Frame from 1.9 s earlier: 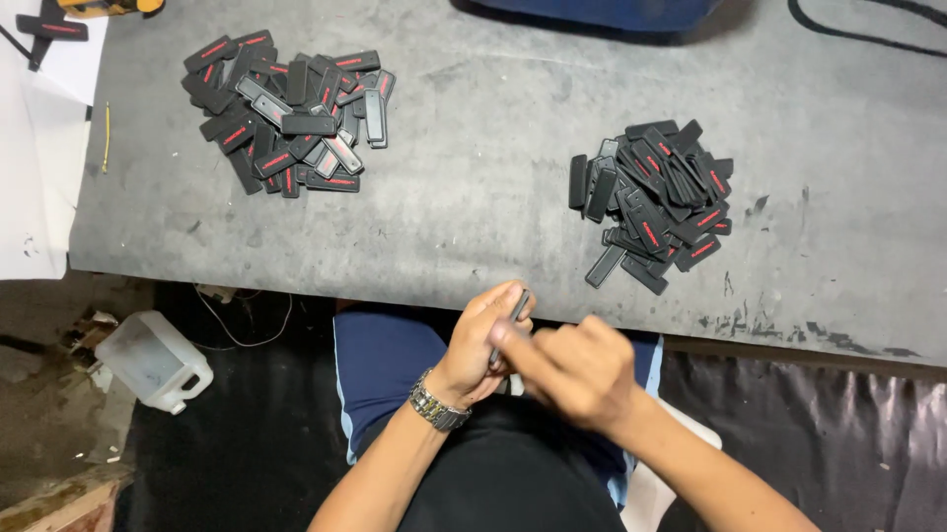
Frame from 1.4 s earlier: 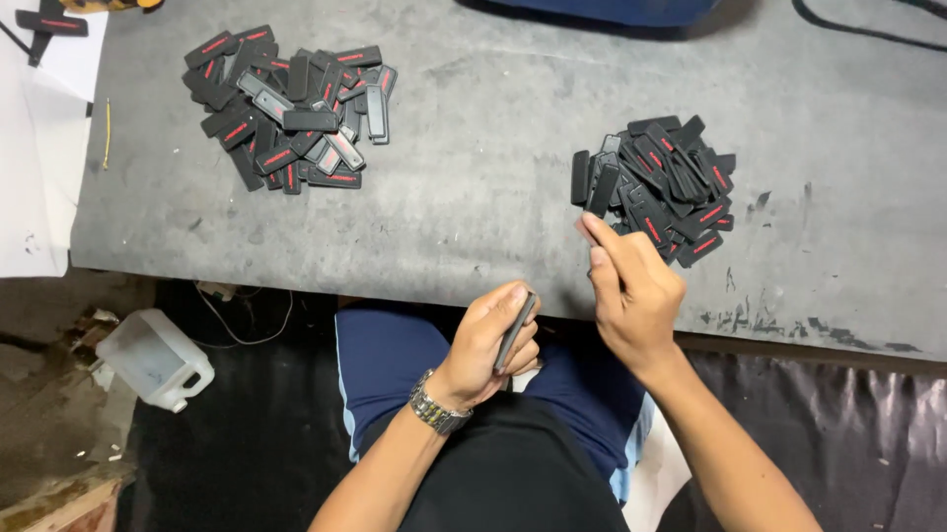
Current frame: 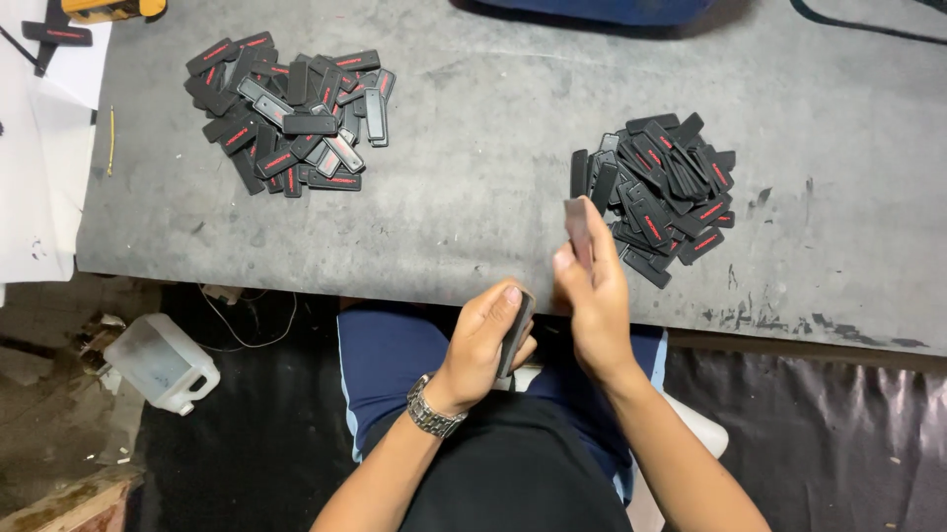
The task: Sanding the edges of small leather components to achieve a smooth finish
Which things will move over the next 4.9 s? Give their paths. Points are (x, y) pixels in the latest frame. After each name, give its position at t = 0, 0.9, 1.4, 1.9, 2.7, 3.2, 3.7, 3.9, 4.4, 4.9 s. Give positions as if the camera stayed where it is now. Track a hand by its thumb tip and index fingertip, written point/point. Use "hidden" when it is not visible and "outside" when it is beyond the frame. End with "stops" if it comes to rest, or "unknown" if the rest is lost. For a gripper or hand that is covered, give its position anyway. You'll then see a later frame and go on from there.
black leather tab with red lettering: (515, 334) (506, 324) (507, 332) (509, 334) (512, 328) (503, 319) (507, 315) stops
reddish-brown sandpaper strip: (579, 233) (539, 303) (538, 304) (537, 304) (566, 259) (575, 277) (538, 309) stops
left hand: (514, 288)/(526, 325) (512, 274)/(519, 306) (512, 282)/(523, 307) (515, 281)/(520, 313) (513, 279)/(521, 315) (493, 275)/(519, 297) (533, 304)/(539, 311) (529, 303)/(538, 314) (533, 312)/(537, 328) (532, 318)/(533, 325)
right hand: (559, 255)/(585, 201) (540, 335)/(517, 296) (544, 327)/(521, 288) (549, 326)/(523, 290) (553, 281)/(546, 221) (569, 303)/(579, 230) (553, 324)/(533, 287) (554, 322)/(531, 285) (553, 323)/(529, 287) (553, 327)/(531, 293)

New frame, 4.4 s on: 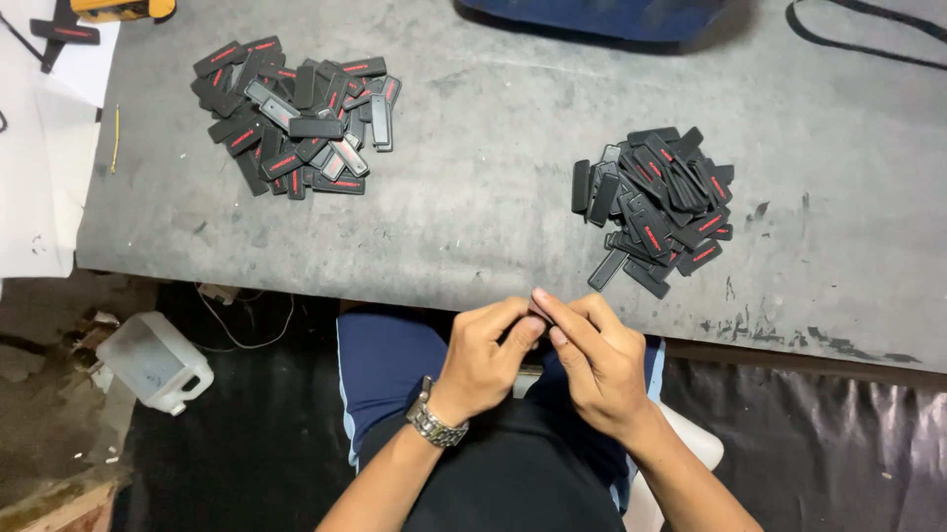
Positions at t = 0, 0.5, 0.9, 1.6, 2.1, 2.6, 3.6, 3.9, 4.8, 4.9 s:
black leather tab with red lettering: (515, 325) (517, 324) (507, 303) (483, 289) (527, 345) (523, 294) (502, 322) (500, 321) (499, 322) (500, 332)
reddish-brown sandpaper strip: (543, 315) (541, 315) (536, 318) (557, 323) (552, 277) (587, 319) (522, 333) (513, 342) (501, 354) (524, 302)
left hand: (538, 316)/(541, 332) (538, 322)/(538, 328) (515, 302)/(520, 312) (479, 283)/(488, 302) (533, 339)/(536, 357) (514, 288)/(506, 290) (504, 277)/(514, 310) (508, 281)/(511, 317) stops
right hand: (558, 327)/(535, 291) (558, 331)/(537, 297) (553, 336)/(538, 301) (551, 348)/(555, 299) (540, 294)/(544, 224) (547, 319)/(578, 273) (513, 350)/(500, 323) (509, 360)/(492, 333) (505, 379)/(482, 354) (533, 316)/(520, 283)

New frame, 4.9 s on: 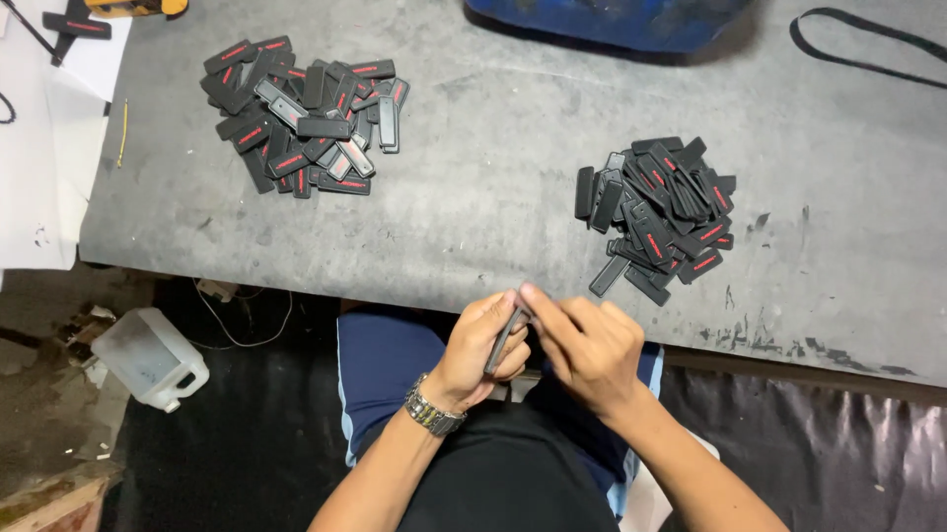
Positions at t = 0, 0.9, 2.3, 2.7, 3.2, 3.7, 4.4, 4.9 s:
black leather tab with red lettering: (503, 338) (499, 341) (506, 322) (501, 343) (510, 306) (510, 311) (508, 320) (516, 322)
reddish-brown sandpaper strip: (528, 309) (521, 315) (511, 354) (529, 314) (564, 306) (535, 315) stops
left hand: (511, 289)/(513, 327) (509, 289)/(511, 320) (512, 283)/(516, 316) (509, 290)/(512, 326) (513, 301)/(522, 301) (523, 302)/(533, 315) (532, 311)/(540, 322) (537, 319)/(539, 333)
right hand: (537, 324)/(525, 291) (525, 341)/(512, 307) (514, 378)/(496, 355) (542, 334)/(524, 294) (571, 318)/(554, 286) (548, 330)/(531, 300) (547, 325)/(526, 295) (552, 326)/(541, 295)

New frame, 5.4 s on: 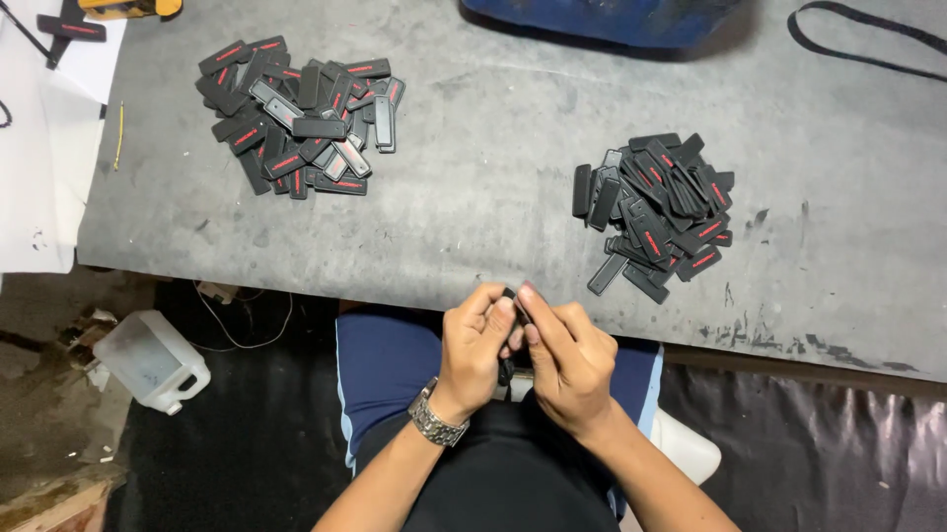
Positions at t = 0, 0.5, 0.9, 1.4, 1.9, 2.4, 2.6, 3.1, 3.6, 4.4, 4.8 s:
black leather tab with red lettering: (511, 303) (515, 304) (513, 314) (512, 324) (511, 309) (501, 305) (495, 303) (500, 308) (497, 299) (488, 316) (494, 330)
reddish-brown sandpaper strip: (525, 310) (528, 295) (524, 305) (569, 286) (581, 304) (536, 309) (542, 307) (531, 306) (537, 304) (564, 296) (539, 311)
left hand: (508, 298)/(528, 310) (511, 300)/(529, 318) (516, 310)/(528, 324) (527, 317)/(523, 328) (542, 313)/(540, 304) (526, 306)/(519, 317) (517, 304)/(514, 317) (522, 308)/(515, 321) (521, 297)/(518, 315) (507, 322)/(503, 334) (514, 346)/(514, 350)
right hand: (535, 324)/(522, 291) (539, 308)/(525, 277) (540, 313)/(518, 289) (589, 294)/(563, 267) (554, 305)/(576, 270) (545, 314)/(523, 289) (544, 319)/(532, 284) (541, 312)/(518, 291) (543, 319)/(532, 285) (570, 306)/(565, 259) (529, 341)/(524, 273)

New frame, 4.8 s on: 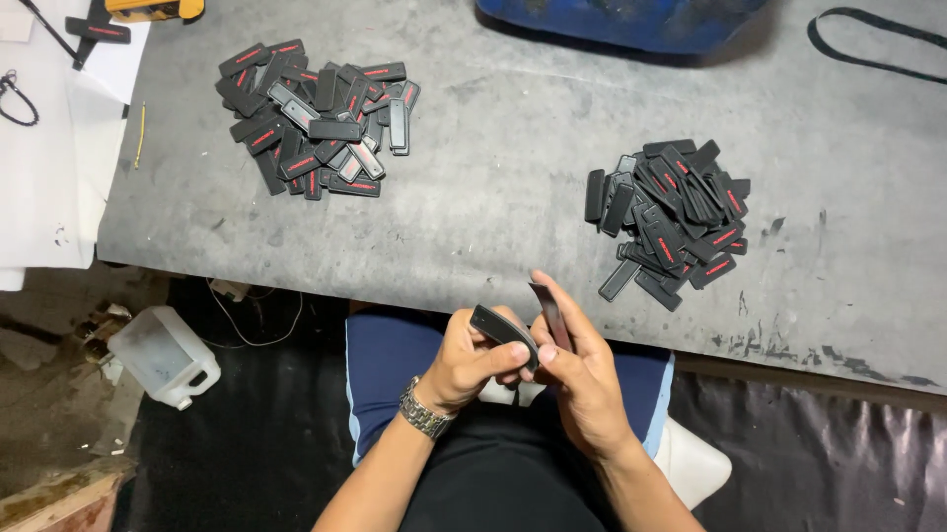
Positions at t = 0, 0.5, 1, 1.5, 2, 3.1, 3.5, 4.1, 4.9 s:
black leather tab with red lettering: (506, 332) (496, 331) (490, 318) (533, 321) (533, 319) (355, 169) (346, 130) stops
reddish-brown sandpaper strip: (552, 315) (561, 346) (582, 334) (584, 321) (565, 313) (549, 305) (671, 265) (643, 278) (558, 300)
black leather tab with red lettering: (661, 242) (661, 242) (661, 242) (661, 242) (661, 242) (661, 242) (661, 242) (661, 242) (534, 321)
left hand: (526, 349)/(526, 354) (522, 346)/(516, 349) (518, 327)/(509, 340) (537, 326)/(546, 305) (536, 332)/(531, 286) (379, 178)/(365, 172) (471, 243)/(473, 225) (545, 277)/(557, 273) (538, 275)/(546, 304)
right hand: (542, 345)/(537, 277) (574, 362)/(553, 326) (591, 353)/(579, 314) (560, 336)/(567, 293) (551, 335)/(539, 303) (538, 325)/(533, 297) (646, 264)/(676, 240) (609, 274)/(649, 245) (568, 316)/(561, 280)

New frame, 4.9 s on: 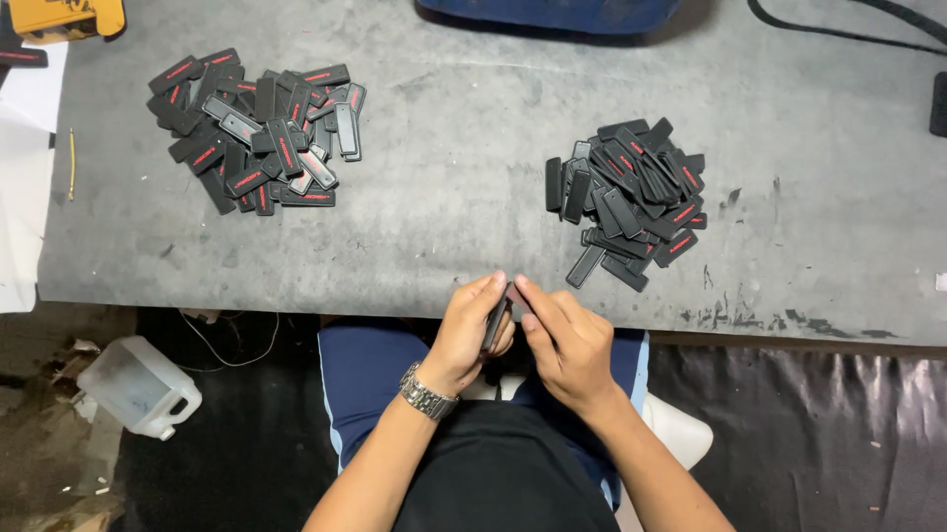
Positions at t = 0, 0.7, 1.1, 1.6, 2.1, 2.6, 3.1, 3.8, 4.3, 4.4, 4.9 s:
reddish-brown sandpaper strip: (518, 300) (513, 305) (484, 354) (490, 347) (489, 344) (489, 341) (486, 348) (501, 313) (495, 325) (482, 359) (487, 351)
left hand: (499, 274)/(510, 302) (501, 285)/(512, 314) (499, 283)/(495, 318) (500, 280)/(504, 314) stops
right hand: (529, 315)/(519, 279) (523, 322)/(509, 289) (494, 370)/(470, 345) (499, 371)/(477, 337) (498, 368)/(473, 333) (503, 363)/(475, 332) (499, 376)/(473, 340) (509, 348)/(496, 306) (504, 358)/(487, 317) (495, 395)/(469, 356) (502, 384)/(476, 345)

